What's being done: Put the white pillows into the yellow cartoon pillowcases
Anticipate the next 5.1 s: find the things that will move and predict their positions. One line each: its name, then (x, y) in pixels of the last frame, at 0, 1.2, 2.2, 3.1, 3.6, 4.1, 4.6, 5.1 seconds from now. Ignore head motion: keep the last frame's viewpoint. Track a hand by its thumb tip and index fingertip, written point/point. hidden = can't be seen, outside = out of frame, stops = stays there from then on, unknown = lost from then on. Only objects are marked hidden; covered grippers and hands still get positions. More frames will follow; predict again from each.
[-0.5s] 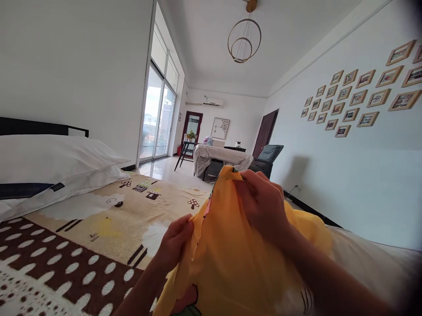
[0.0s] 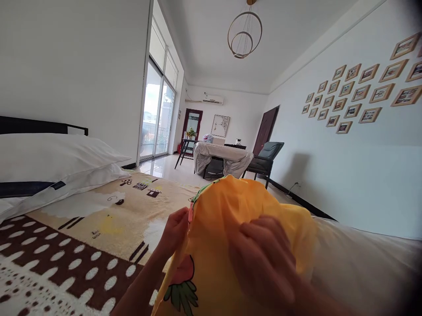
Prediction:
yellow cartoon pillowcase: (224, 237) (223, 222) (229, 228) (227, 230) (225, 266) (233, 262) (230, 260) (261, 274)
white pillow: (356, 268) (325, 260) (339, 273) (338, 274) (372, 281) (382, 282) (381, 276) outside
left hand: (195, 214)/(192, 225) (192, 231)/(197, 231) (197, 219)/(194, 225) (199, 220)/(199, 217) (194, 223)/(196, 233) (187, 226)/(185, 221) (183, 222)/(178, 227) (180, 242)/(176, 235)
right hand: (230, 234)/(226, 237) (200, 242)/(199, 249) (206, 247)/(201, 253) (201, 260)/(192, 258) (229, 222)/(220, 212) (209, 200)/(217, 216) (212, 197)/(224, 211) (301, 232)/(258, 220)

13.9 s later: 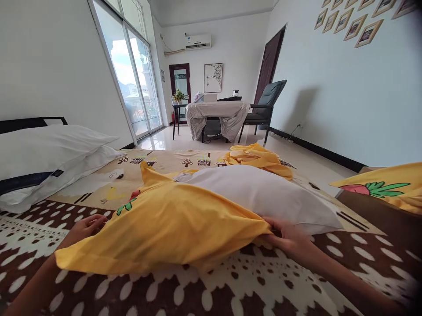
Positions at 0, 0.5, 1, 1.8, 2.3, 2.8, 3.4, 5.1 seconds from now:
yellow cartoon pillowcase: (168, 224) (174, 221) (174, 190) (183, 210) (182, 214) (163, 217) (177, 150) (190, 165)
white pillow: (254, 195) (253, 196) (247, 205) (254, 214) (261, 214) (239, 214) (312, 200) (314, 230)
left hand: (110, 221)/(108, 223) (121, 232)/(133, 226) (126, 157)/(130, 156) (140, 201)/(143, 197) (163, 265)/(172, 263) (180, 283)/(186, 276) (192, 171)/(197, 157) (239, 214)/(238, 208)
right hand: (256, 233)/(255, 235) (248, 251)/(248, 244) (230, 272)/(221, 248) (208, 195)/(213, 198) (222, 178)/(227, 174) (228, 159)/(233, 162) (237, 194)/(241, 207) (374, 227)/(359, 205)

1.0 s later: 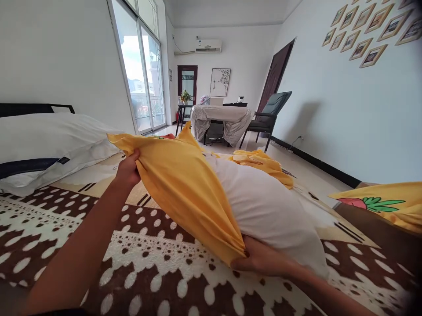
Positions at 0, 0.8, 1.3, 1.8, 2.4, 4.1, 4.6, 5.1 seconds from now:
yellow cartoon pillowcase: (185, 186) (191, 207) (190, 210) (172, 211) (196, 148) (202, 164) (185, 123) (210, 159)
white pillow: (254, 206) (260, 216) (265, 217) (245, 215) (323, 204) (317, 234) (300, 203) (211, 196)
left hand: (139, 151)/(143, 150) (148, 195)/(150, 191) (173, 257)/(180, 256) (188, 275)/(193, 269) (204, 170)/(210, 157) (249, 214)/(248, 208) unknown
right hand: (236, 268)/(225, 246) (218, 194)/(221, 198) (229, 179)/(234, 177) (236, 162)/(239, 166) (253, 193)/(255, 207) (371, 236)/(358, 216) (329, 228)/(322, 194) (209, 218)/(203, 211)

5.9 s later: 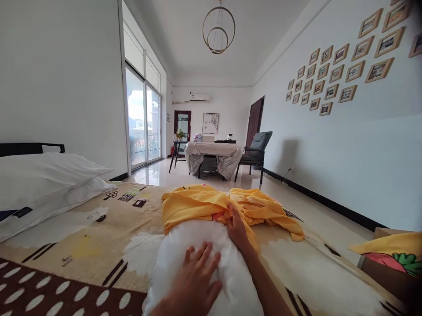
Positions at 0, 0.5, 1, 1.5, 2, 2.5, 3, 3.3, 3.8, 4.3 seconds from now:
yellow cartoon pillowcase: (196, 206) (203, 208) (200, 216) (197, 217) (198, 218) (197, 224) (199, 221) (200, 214) (199, 249) (206, 253)
white pillow: (198, 246) (204, 252) (197, 278) stops
left hand: (221, 283)/(222, 254) (205, 266)/(210, 243) (176, 241)/(186, 240) (169, 234)/(173, 239) (164, 230)/(169, 232) (165, 242)/(167, 249) (188, 248)/(193, 244) (169, 218)/(171, 222) (155, 287)/(147, 304) (153, 301)/outside
right hand: (229, 218)/(228, 203) (219, 233)/(214, 237) (213, 246)/(205, 227) (232, 232)/(222, 221) (247, 218)/(240, 213) (244, 219)/(237, 214) (223, 231)/(218, 235) (222, 229)/(220, 230) (261, 286)/(251, 292) outside/(266, 313)

